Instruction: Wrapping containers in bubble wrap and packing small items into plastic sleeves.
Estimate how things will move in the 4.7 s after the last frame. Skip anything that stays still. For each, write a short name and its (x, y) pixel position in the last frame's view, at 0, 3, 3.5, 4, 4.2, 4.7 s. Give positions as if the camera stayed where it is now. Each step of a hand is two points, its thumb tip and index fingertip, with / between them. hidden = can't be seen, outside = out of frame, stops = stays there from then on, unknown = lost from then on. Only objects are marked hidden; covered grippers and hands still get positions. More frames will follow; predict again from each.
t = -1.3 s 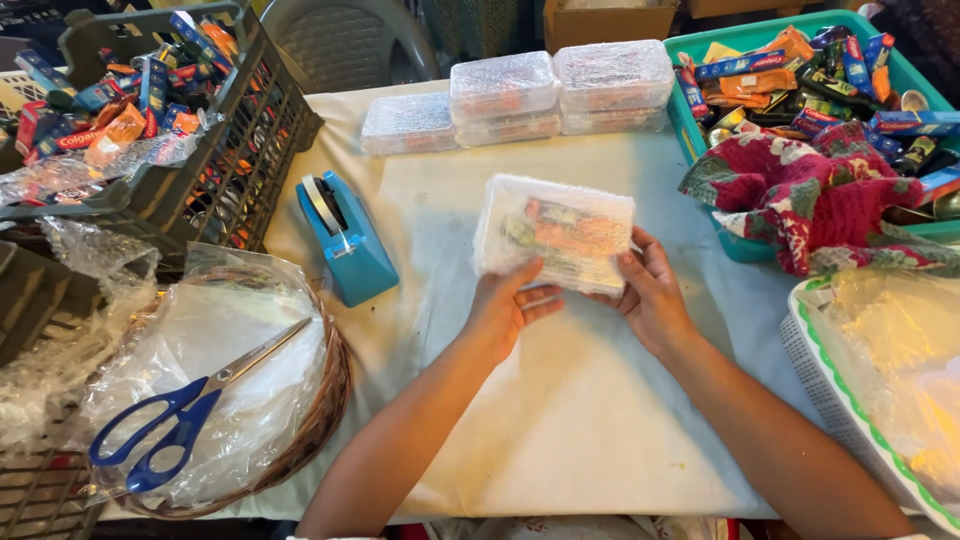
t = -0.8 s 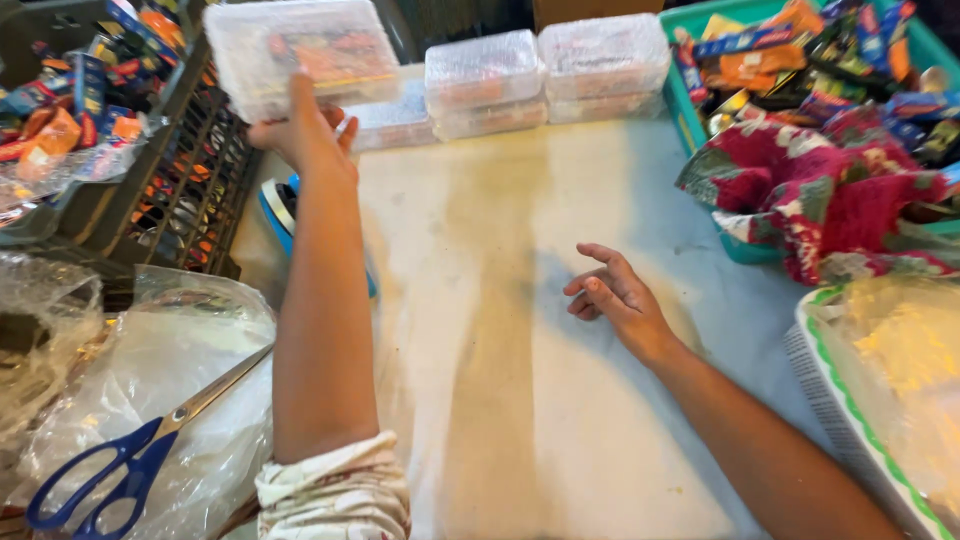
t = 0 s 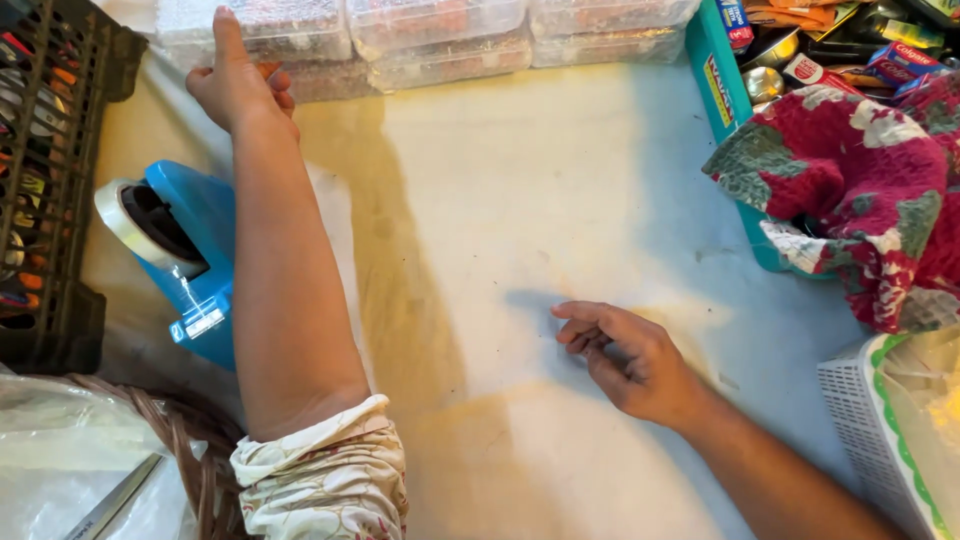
right hand: (600, 356)/(562, 314) (755, 267)/(874, 216) (704, 309)/(792, 247) (684, 302)/(750, 237) (684, 307)/(744, 242) (673, 306)/(718, 243)

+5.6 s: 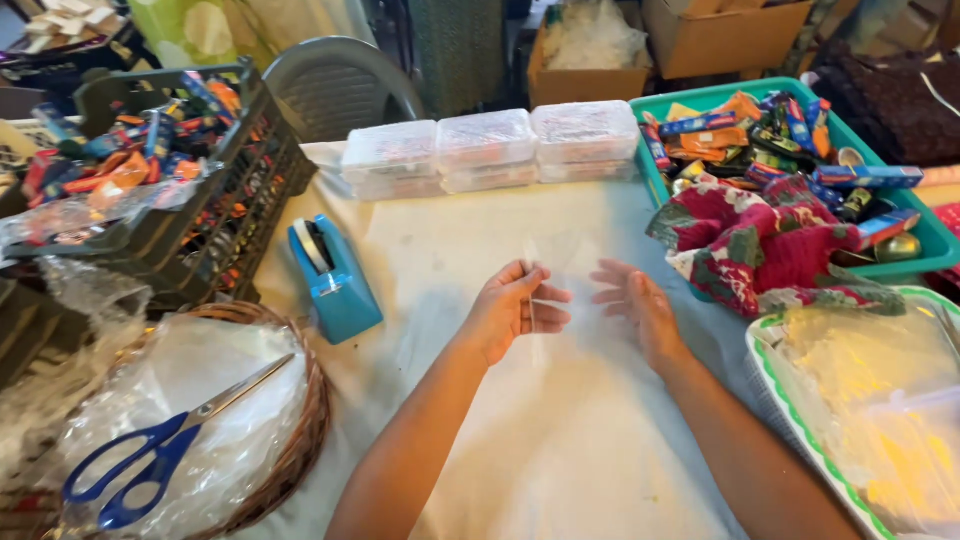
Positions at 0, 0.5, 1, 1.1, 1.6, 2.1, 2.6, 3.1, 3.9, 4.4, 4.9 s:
small clear plastic sleeve: (552, 288) (545, 299) (560, 331) (558, 333) (548, 315) (548, 315) (548, 315) (527, 313) (536, 289) (514, 290) (504, 296)
red floral cloth: (758, 243) (758, 243) (758, 243) (758, 243) (739, 217) (888, 215) (859, 315) stops
small Colgate toothpaste box: hidden hidden hidden hidden hidden hidden hidden hidden (579, 283) (561, 311) (536, 309)
left hand: (535, 269)/(542, 278) (513, 294)/(495, 260) (573, 357)/(555, 291) (572, 365)/(538, 294) (564, 348)/(542, 298) (558, 345)/(534, 300) (556, 345)/(532, 299) (548, 363)/(538, 332) (532, 340)/(541, 329) (521, 308)/(514, 307) (510, 297)/(508, 295)
right hand: (637, 274)/(603, 264) (579, 300)/(576, 271) (583, 307)/(584, 275) (583, 309)/(587, 272) (676, 255)/(713, 221) (886, 266)/(957, 267) (721, 255)/(769, 213) (698, 237)/(693, 227) (608, 292)/(619, 283) (589, 305)/(599, 294) (556, 350)/(543, 345)

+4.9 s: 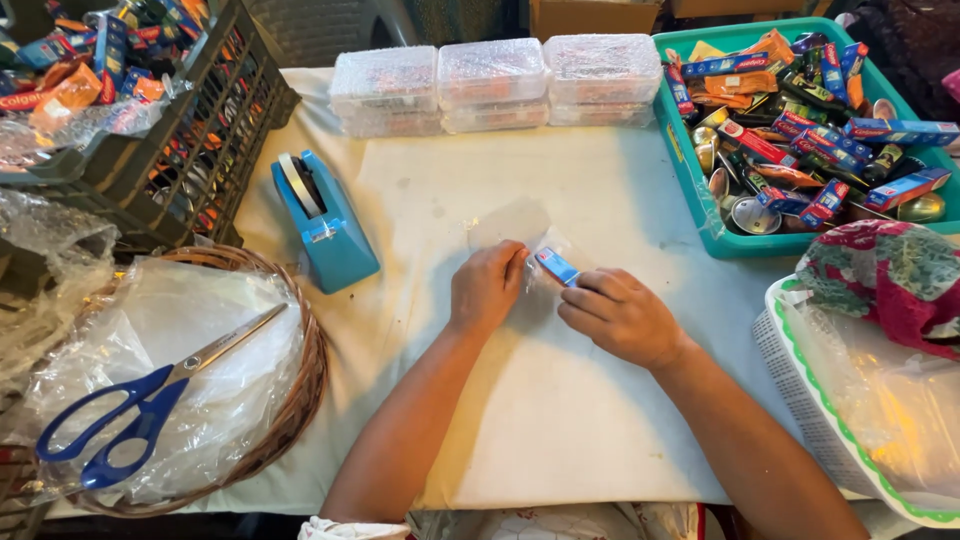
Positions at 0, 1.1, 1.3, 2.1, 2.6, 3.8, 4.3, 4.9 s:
small clear plastic sleeve: (516, 252) (518, 241) (516, 240) (520, 248) (532, 253) (551, 254) stops
small Colgate toothpaste box: (558, 268) (559, 281) (559, 283) (562, 285) (557, 267) (567, 240) stops
left hand: (522, 253)/(520, 251) (534, 283)/(537, 255) (526, 277)/(525, 238) (536, 298)/(547, 250) (541, 297)/(564, 270) (538, 308)/(551, 271) stops
right hand: (577, 312)/(566, 307) (559, 306)/(578, 288) (568, 315)/(570, 279) (566, 316)/(568, 283) (554, 312)/(566, 246) (618, 225)/(625, 207) (763, 64)/(761, 51) (717, 173)/(720, 148)

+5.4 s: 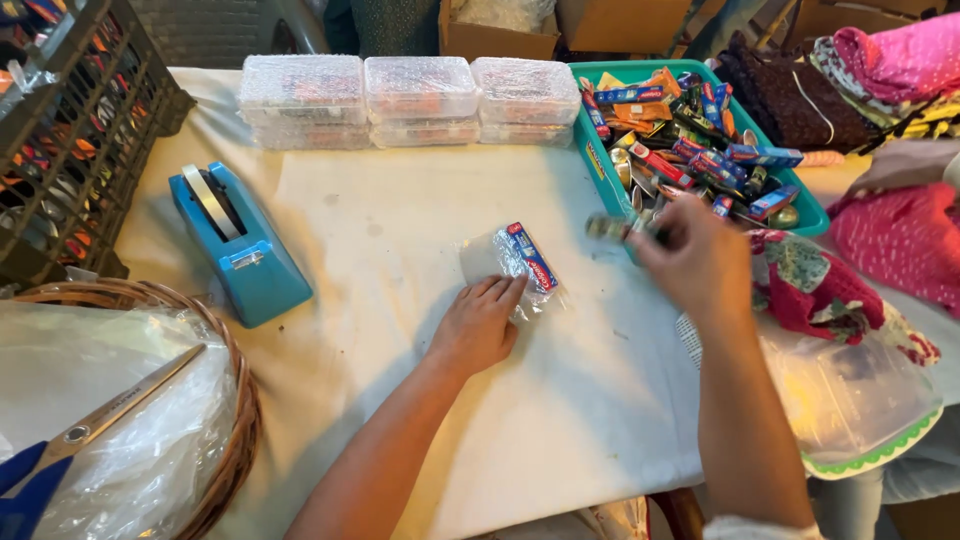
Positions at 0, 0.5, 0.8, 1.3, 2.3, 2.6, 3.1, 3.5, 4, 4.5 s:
small black and green tube: (622, 229) (550, 321) (546, 315) (548, 304) (546, 277) (543, 279) (536, 273) (527, 265) (515, 260) (515, 260)
right hand: (631, 238)/(665, 229) (542, 338)/(579, 336) (521, 364)/(562, 344) (540, 353)/(546, 341) (528, 356)/(540, 319) (529, 350)/(549, 320) (523, 355)/(541, 315) (517, 361)/(534, 304) (518, 357)/(528, 301) (633, 196)/(644, 196)

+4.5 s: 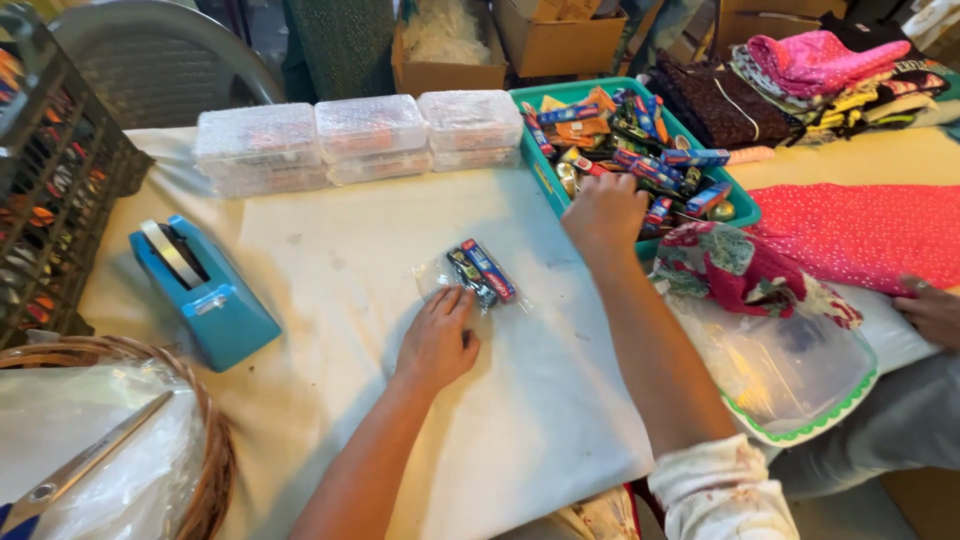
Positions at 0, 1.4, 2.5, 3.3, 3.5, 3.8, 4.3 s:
small clear plastic sleeve: (471, 279) (461, 275) (456, 280) stops
orange sachet: hidden (513, 333) (462, 316) (427, 283) stops
left hand: (468, 333)/(466, 289) (474, 322)/(464, 285) (456, 339)/(461, 287) (453, 340)/(456, 283) (453, 340)/(455, 283) (453, 341)/(456, 285) (448, 344)/(458, 325)
right hand: (581, 200)/(591, 198) (524, 325)/(526, 316) (494, 361)/(492, 329) (463, 357)/(464, 311) (467, 351)/(478, 314) (471, 346)/(482, 309) (484, 337)/(507, 331)

